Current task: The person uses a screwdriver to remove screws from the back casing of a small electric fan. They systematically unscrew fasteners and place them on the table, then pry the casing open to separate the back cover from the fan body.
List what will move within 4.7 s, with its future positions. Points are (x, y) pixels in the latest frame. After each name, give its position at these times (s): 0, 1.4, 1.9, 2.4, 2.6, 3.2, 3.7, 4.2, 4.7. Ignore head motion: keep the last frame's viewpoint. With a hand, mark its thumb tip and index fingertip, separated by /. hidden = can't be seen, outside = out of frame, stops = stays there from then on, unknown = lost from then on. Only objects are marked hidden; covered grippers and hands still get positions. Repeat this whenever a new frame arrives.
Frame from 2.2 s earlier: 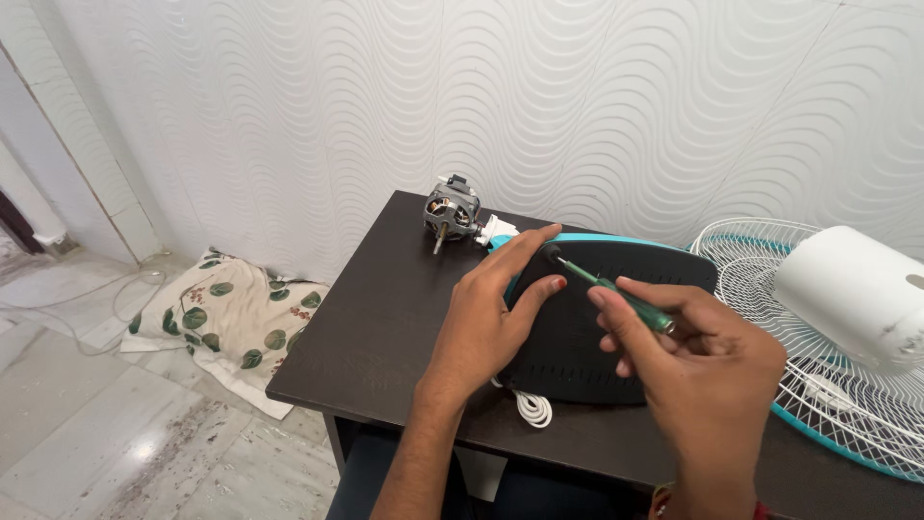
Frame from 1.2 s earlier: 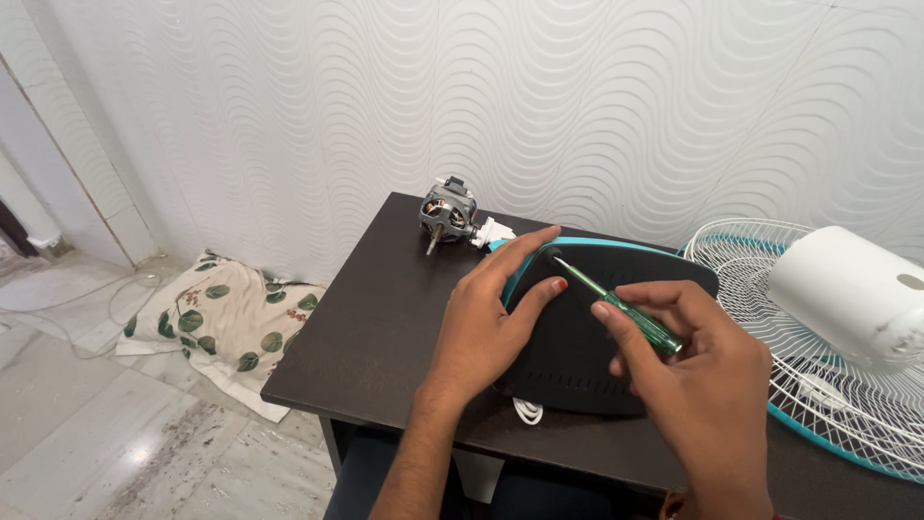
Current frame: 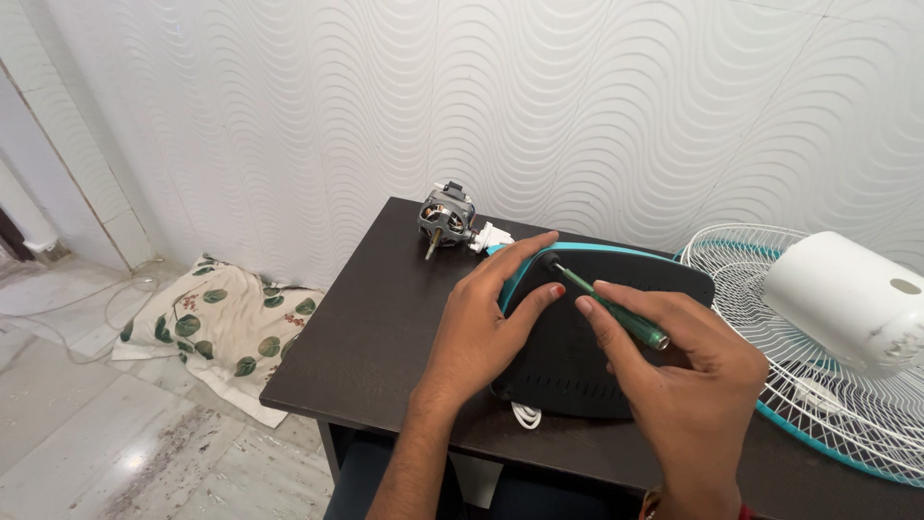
green screwdriver: (615, 309) (615, 293) (606, 305) (606, 305) (606, 307) (614, 303) (601, 300) (525, 312) (631, 296)
black and teal fan body: (595, 332) (595, 331) (594, 333) (595, 335) (595, 335) (594, 332) (591, 332) (626, 329) (605, 334)
right hand: (590, 309)/(605, 279) (617, 289)/(662, 288) (628, 315)/(670, 317) (628, 312)/(666, 317) (623, 306)/(661, 323) (632, 301)/(660, 331) (620, 301)/(650, 309) (515, 315)/(527, 296) (655, 300)/(696, 291)

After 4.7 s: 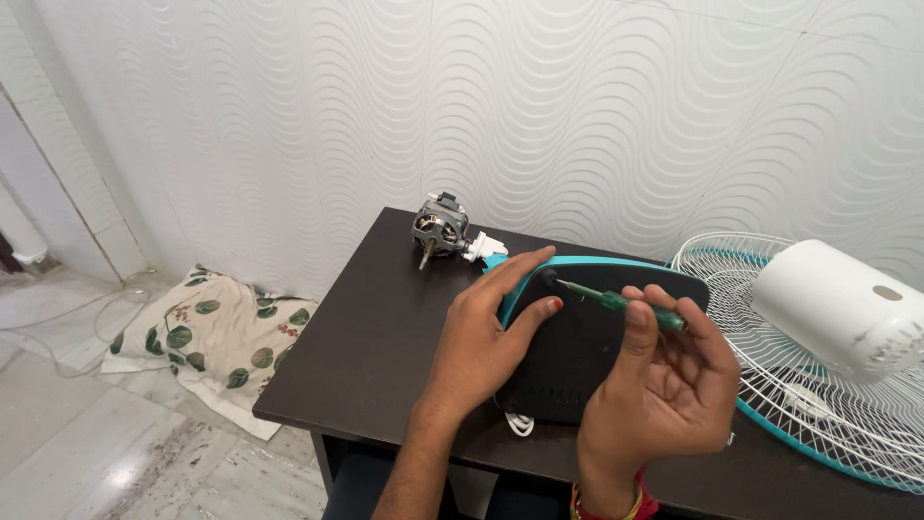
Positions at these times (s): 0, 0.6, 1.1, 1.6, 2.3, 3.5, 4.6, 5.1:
green screwdriver: (621, 303) (614, 309) (607, 310) (610, 310) (584, 323) (597, 307) stops
left hand: (556, 304)/(550, 251) (559, 306)/(552, 255) (559, 307)/(551, 256) (559, 307)/(551, 256) (556, 307)/(550, 255) (553, 306)/(546, 253) (552, 302)/(506, 221) (584, 322)/(554, 252)
right hand: (644, 307)/(683, 298) (635, 312)/(673, 303) (628, 315)/(667, 307) (632, 313)/(671, 310) (593, 332)/(623, 328) (604, 333)/(648, 329) (631, 317)/(657, 311) (635, 322)/(684, 325)

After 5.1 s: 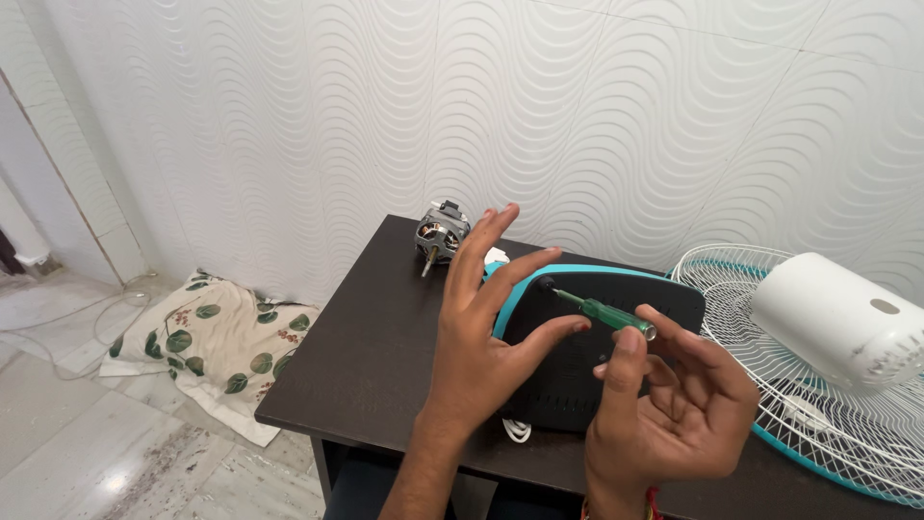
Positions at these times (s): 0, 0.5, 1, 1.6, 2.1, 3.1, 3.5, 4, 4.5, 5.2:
left hand: (588, 330)/(559, 260) (577, 317)/(582, 299) (575, 313)/(579, 298) (570, 330)/(531, 247) (567, 321)/(548, 263) (563, 319)/(547, 263) (560, 305)/(550, 259) (549, 298)/(549, 262) (553, 296)/(563, 261) (553, 302)/(557, 271)
right hand: (639, 331)/(687, 334) (639, 339)/(671, 330) (636, 338)/(666, 330) (634, 331)/(648, 335) (652, 333)/(668, 317) (646, 327)/(662, 303) (635, 320)/(662, 309) (639, 317)/(672, 309) (632, 325)/(655, 337) (638, 326)/(657, 320)

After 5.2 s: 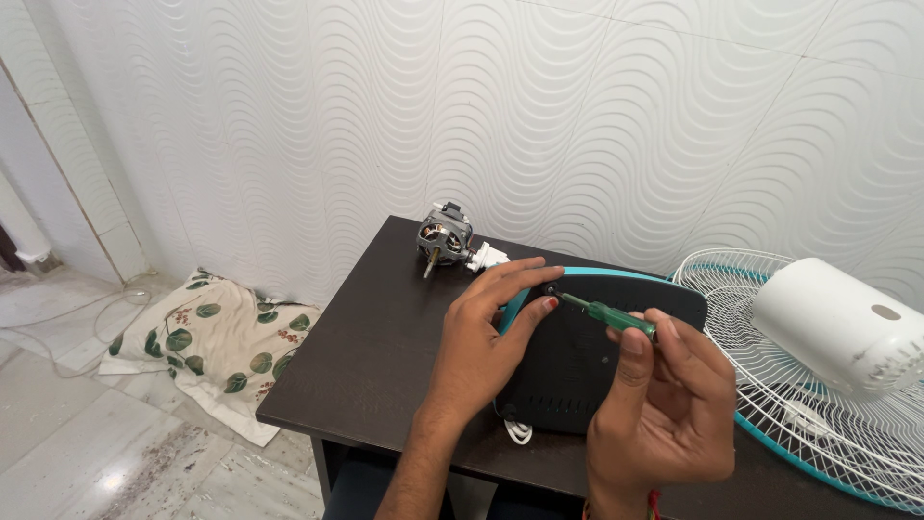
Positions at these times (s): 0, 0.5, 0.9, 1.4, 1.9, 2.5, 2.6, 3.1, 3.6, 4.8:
right hand: (641, 330)/(660, 324) (636, 323)/(666, 316) (649, 328)/(677, 313) (640, 326)/(667, 311) (644, 332)/(667, 317) (628, 324)/(655, 318) (634, 323)/(657, 318) (622, 333)/(660, 323) (643, 329)/(671, 312) (634, 328)/(672, 317)

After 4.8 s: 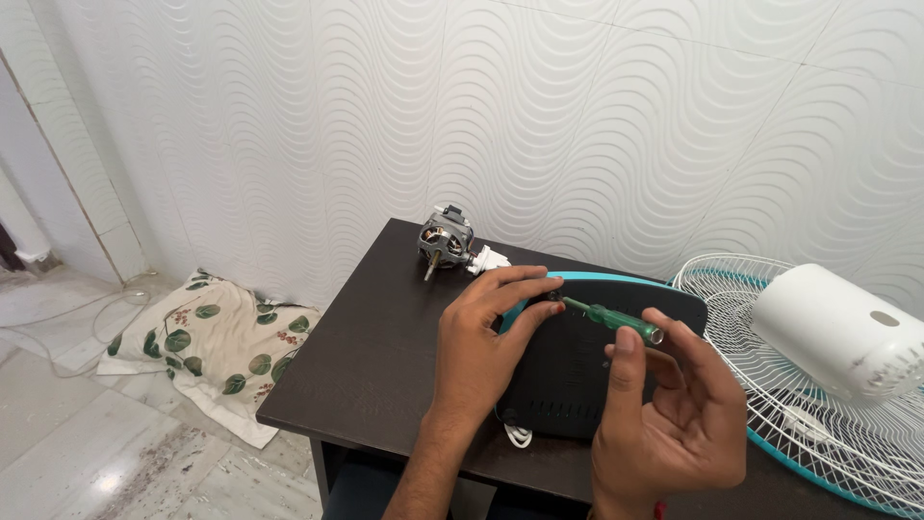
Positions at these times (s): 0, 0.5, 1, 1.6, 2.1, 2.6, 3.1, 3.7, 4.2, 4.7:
right hand: (636, 333)/(674, 322) (640, 334)/(661, 329) (637, 330)/(654, 324) (629, 336)/(667, 325) (635, 338)/(667, 319) (643, 342)/(666, 325) stops

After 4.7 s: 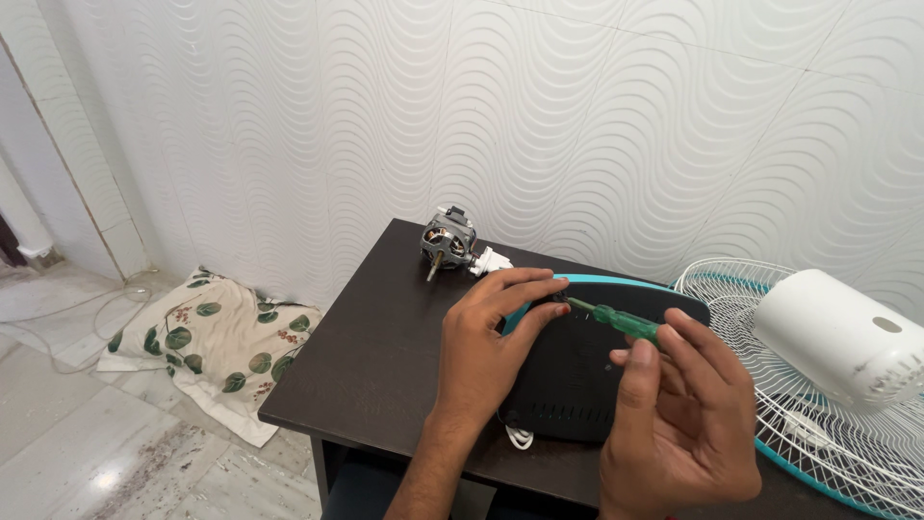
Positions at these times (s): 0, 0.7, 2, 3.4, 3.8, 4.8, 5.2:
green screwdriver: (616, 319) (616, 320) (621, 318) (618, 321) (629, 323) (704, 407) (780, 431)
black and teal fan body: (599, 357) (598, 357) (597, 359) (595, 356) (596, 356) (618, 356) (618, 356)
black rubber foot with screw: (559, 296) (559, 297) (561, 295) (559, 296) (561, 297) (621, 336) (685, 382)
left hand: (563, 309)/(561, 286) (562, 310)/(563, 287) (564, 309)/(565, 284) (566, 311)/(563, 285) (567, 315)/(563, 287) (623, 352)/(623, 321) (691, 399)/(694, 365)
right hand: (648, 345)/(667, 331) (648, 338)/(668, 329) (648, 345)/(675, 328) (634, 339)/(667, 324) (658, 350)/(693, 330) (630, 374)/(638, 355) (709, 396)/(713, 381)

